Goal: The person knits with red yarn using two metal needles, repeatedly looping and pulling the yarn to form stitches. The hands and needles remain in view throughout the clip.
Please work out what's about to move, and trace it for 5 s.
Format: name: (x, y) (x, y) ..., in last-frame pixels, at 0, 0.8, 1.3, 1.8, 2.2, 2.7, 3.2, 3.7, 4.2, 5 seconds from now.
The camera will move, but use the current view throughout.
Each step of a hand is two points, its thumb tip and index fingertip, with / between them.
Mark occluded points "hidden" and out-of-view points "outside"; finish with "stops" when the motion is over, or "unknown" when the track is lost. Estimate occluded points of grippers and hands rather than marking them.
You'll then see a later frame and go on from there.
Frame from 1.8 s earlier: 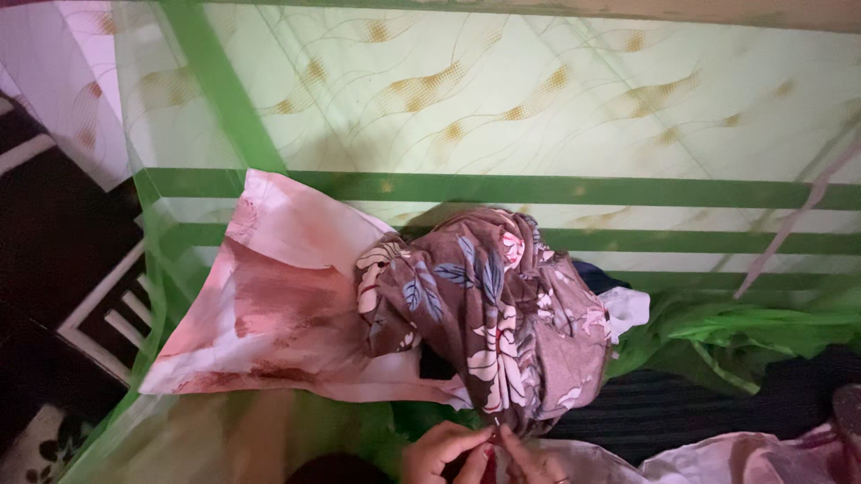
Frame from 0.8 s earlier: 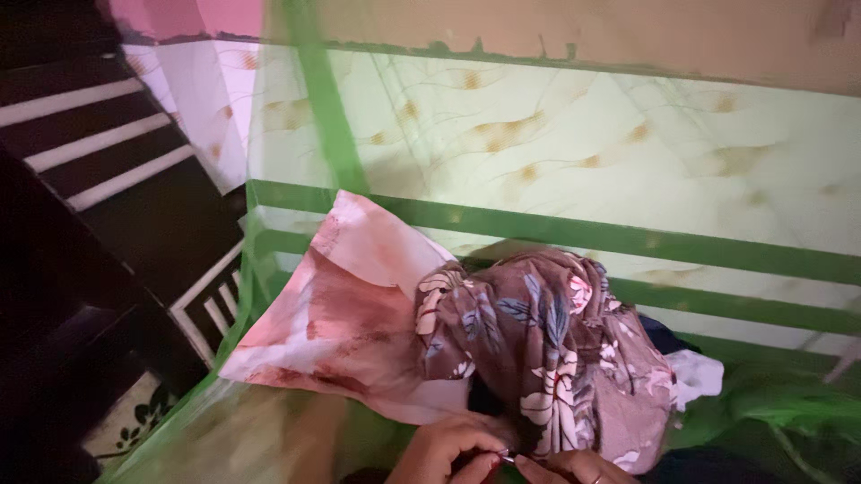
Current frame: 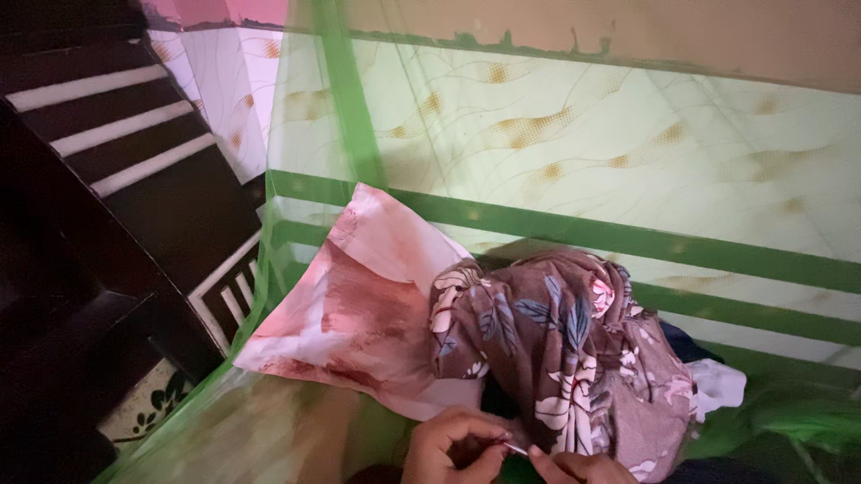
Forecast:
metal knitting needle: (519, 450) (522, 472) (541, 440) (540, 447) outside (591, 482) (553, 459) (544, 471) outside (522, 415)
red yarn knitting: hidden (527, 476) hidden hidden hidden outside outside outside outside outside
left hand: (498, 452)/(498, 440) (517, 482)/(522, 467) (522, 471)/(522, 454) outside/(526, 473) outside (524, 480)/(520, 466) (540, 478)/(542, 461) (528, 472)/(530, 462) outside/(538, 482) (530, 481)/(533, 465)
right hand: (540, 458)/(550, 471) (552, 479)/(547, 464) outside/(547, 483) (543, 483)/(546, 477) (544, 483)/(544, 475) (552, 481)/(548, 468) (570, 482)/(564, 464) outside/(566, 479) outside outside

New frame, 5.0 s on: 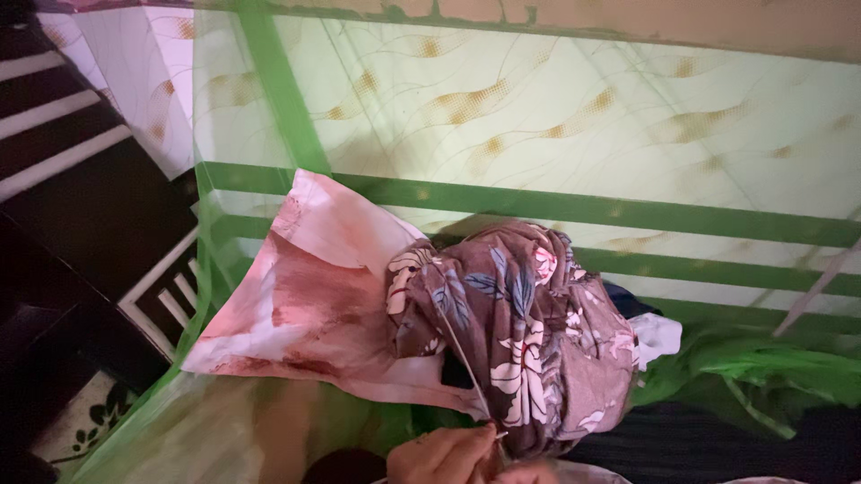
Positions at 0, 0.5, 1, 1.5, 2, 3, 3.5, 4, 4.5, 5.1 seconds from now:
metal knitting needle: hidden hidden hidden outside outside (401, 478) outside outside outside outside
metal knitting needle: (474, 383) (582, 450) (556, 440) (529, 429) (521, 447) (497, 390) (508, 407) (519, 422) (529, 438) (528, 438)
red yarn knitting: (488, 472) (493, 472) (498, 469) (513, 457) (499, 475) (511, 447) outside (500, 481) (514, 476) (505, 472)
left hand: (483, 444)/(485, 429) (486, 466)/(501, 453) (499, 442)/(498, 430) (510, 449)/(514, 428) (499, 450)/(501, 436) (507, 454)/(506, 441) outside/(516, 472) (500, 457)/(503, 443) (510, 460)/(514, 438) (500, 459)/(504, 438)
right hand: (515, 454)/(524, 450) (525, 455)/(532, 448) (540, 458)/(546, 461) (550, 461)/(542, 429) (558, 474)/(539, 447) outside/(533, 469) (538, 478)/(541, 473) (548, 472)/(558, 476) (556, 466)/(545, 436) (544, 469)/(536, 442)

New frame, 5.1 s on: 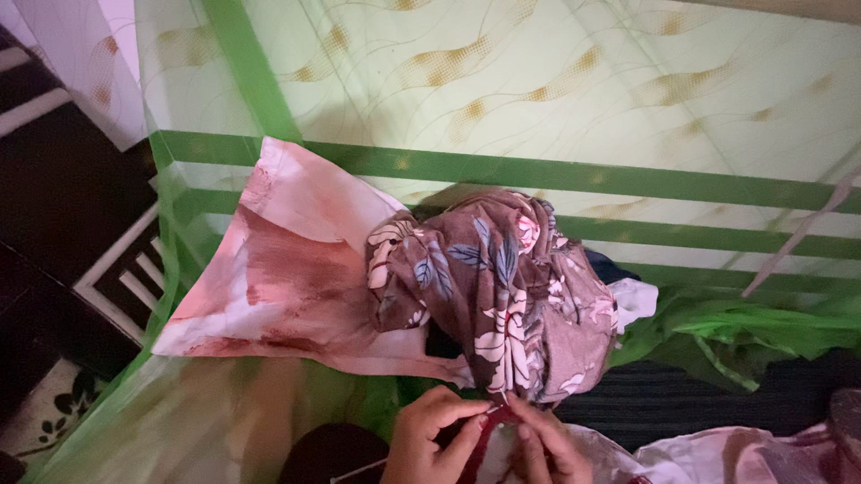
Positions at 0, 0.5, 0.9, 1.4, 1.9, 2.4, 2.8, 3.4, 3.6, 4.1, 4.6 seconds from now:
metal knitting needle: (379, 463) (378, 473) (367, 473) (351, 474) (377, 461) (364, 479) (372, 473) (385, 465) (382, 478) outside (367, 478)
metal knitting needle: (507, 399) (498, 406) (489, 411) (588, 458) (487, 375) (545, 411) (588, 439) (501, 403) (506, 405) (570, 453) (568, 452)
red yarn knitting: (486, 434) (486, 430) (472, 439) (469, 455) (457, 438) (481, 472) (472, 468) (490, 443) (489, 440) (474, 448) (479, 461)
left hand: (481, 423)/(485, 403) (480, 419)/(483, 404) (471, 415)/(474, 409) (475, 433)/(484, 418) (478, 423)/(474, 411) (481, 457)/(486, 445) (470, 449)/(479, 438) (486, 426)/(489, 410) (480, 424)/(486, 410) (476, 423)/(479, 413) (486, 441)/(493, 425)
right hand: (523, 427)/(515, 403) (522, 427)/(515, 402) (524, 439)/(503, 415) (523, 444)/(507, 423) (519, 445)/(521, 442) (510, 451)/(516, 445) (516, 448)/(531, 449) (520, 428)/(513, 403) (523, 431)/(517, 409) (529, 448)/(507, 420) (512, 440)/(515, 425)

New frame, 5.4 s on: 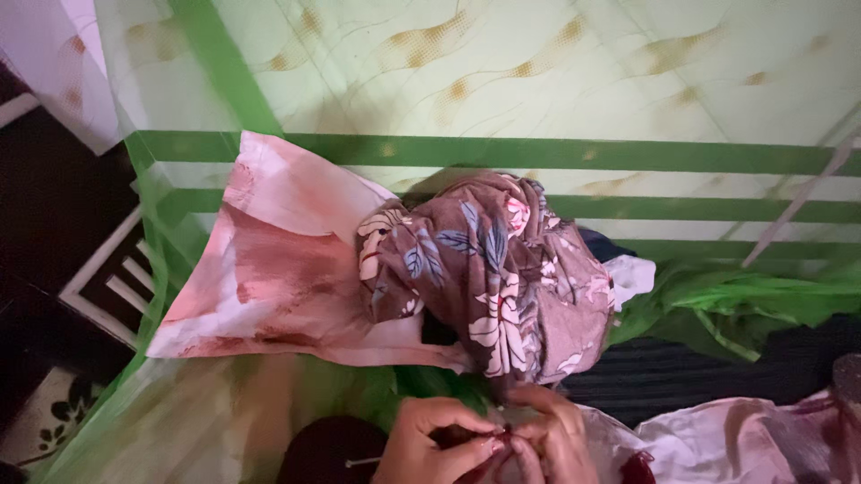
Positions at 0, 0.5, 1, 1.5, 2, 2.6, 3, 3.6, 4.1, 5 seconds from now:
metal knitting needle: (375, 460) (381, 458) (387, 455) (393, 453) outside (383, 472) outside outside (392, 454) (385, 479)
metal knitting needle: hidden hidden (494, 408) (523, 409) (512, 418) (631, 469) (616, 471) (581, 464) (471, 346) (589, 483)
red yarn knitting: (487, 460) (478, 461) (485, 442) (512, 442) (494, 450) (487, 446) (490, 447) (498, 465) (497, 414) (491, 446)
left hand: (489, 442)/(489, 425) (476, 441)/(486, 432) (484, 419)/(483, 406) (500, 437)/(505, 416) (491, 426)/(496, 410) (492, 417)/(493, 411) (490, 417)/(496, 404) (500, 439)/(510, 423) (496, 428)/(492, 419) (488, 430)/(491, 419)
right hand: (518, 440)/(529, 436) (522, 442)/(536, 440) (520, 430)/(523, 421) (537, 439)/(533, 409) (542, 449)/(525, 421) (550, 464)/(522, 424) (554, 460)/(525, 420) (528, 442)/(529, 428) (518, 457)/(524, 452) (526, 450)/(537, 448)

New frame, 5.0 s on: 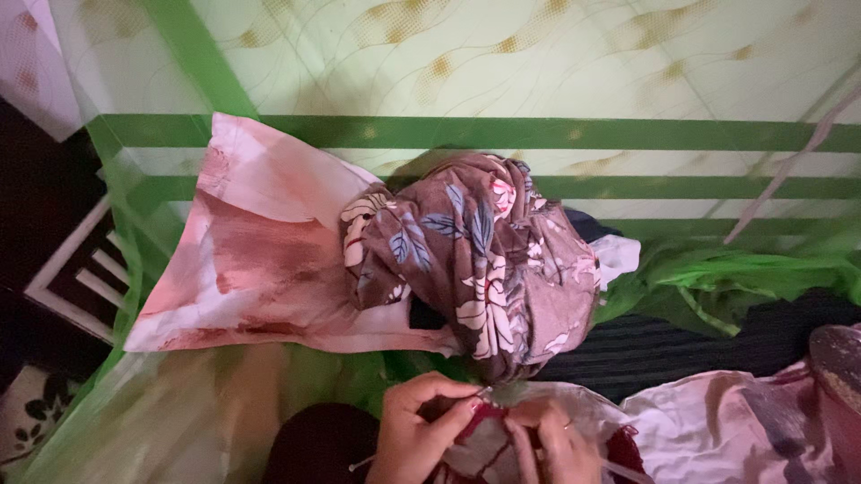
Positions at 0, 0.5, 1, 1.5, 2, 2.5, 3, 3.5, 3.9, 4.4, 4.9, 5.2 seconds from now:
metal knitting needle: (371, 458) (383, 461) (378, 458) (360, 471) (355, 444) (370, 439) (367, 442) (376, 456) (383, 467) (386, 473) (370, 473) (361, 474)
metal knitting needle: (572, 449) (500, 384) (501, 383) (574, 450) (584, 428) (482, 340) (486, 399) (490, 397) (494, 395) (493, 386) (581, 451) (589, 442)
red yarn knitting: (476, 419) (489, 412) (489, 412) (466, 420) (467, 434) (447, 411) (468, 447) (473, 453) (483, 415) (485, 424) (471, 423) (472, 427)
left hand: (473, 405)/(476, 393) (472, 409)/(481, 387) (477, 404)/(479, 388) (466, 398)/(468, 389) (471, 411)/(478, 396) (470, 397)/(463, 386) (476, 422)/(474, 410) (467, 435)/(479, 427) (479, 409)/(478, 396) (481, 407)/(484, 389) (469, 407)/(469, 393) (473, 408)/(474, 395)
right hand: (511, 421)/(522, 419) (519, 409)/(515, 384) (514, 409)/(512, 382) (512, 417)/(504, 402) (514, 428)/(503, 411) (525, 415)/(524, 412) (505, 428)/(509, 425) (517, 436)/(522, 433) (512, 415)/(518, 405) (506, 414)/(504, 388) (516, 421)/(503, 401) (527, 435)/(502, 409)

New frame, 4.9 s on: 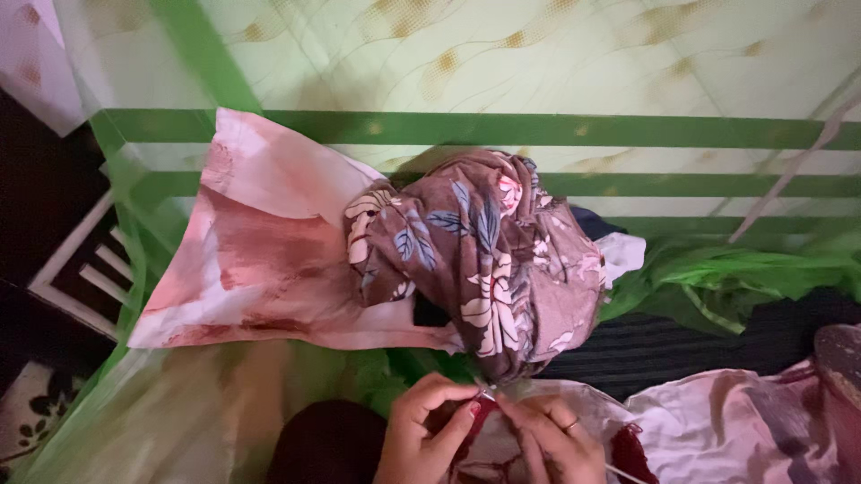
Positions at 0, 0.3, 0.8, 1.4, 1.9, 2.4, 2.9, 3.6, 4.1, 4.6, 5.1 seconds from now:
metal knitting needle: (374, 473) (365, 473) (367, 461) (370, 448) (377, 449) (384, 450) (363, 477) (369, 465) (373, 457) hidden hidden
metal knitting needle: (585, 453) (594, 444) (550, 431) (563, 432) (573, 433) (498, 388) (581, 442) (489, 335) (529, 378) (573, 424) (490, 404)
red yarn knitting: (475, 423) (476, 428) (477, 446) (483, 436) (475, 444) (494, 422) (480, 415) (472, 418) (485, 445) (481, 441) (485, 408)
left hand: (473, 407)/(474, 393) (477, 408)/(479, 395) (480, 425)/(482, 409) (480, 432)/(476, 422) (467, 425)/(473, 418) (480, 411)/(482, 397) (471, 405)/(474, 394) (475, 403)/(473, 392) (485, 428)/(481, 418) (472, 429)/(480, 421) (471, 405)/(465, 393)
right hand: (520, 422)/(507, 401) (531, 436)/(506, 409) (510, 425)/(515, 414) (503, 441)/(514, 435) (507, 433)/(518, 430) (515, 411)/(522, 391) (521, 419)/(505, 401) (522, 418)/(530, 411) (508, 431)/(521, 431) (517, 431)/(528, 425) (506, 416)/(514, 413)

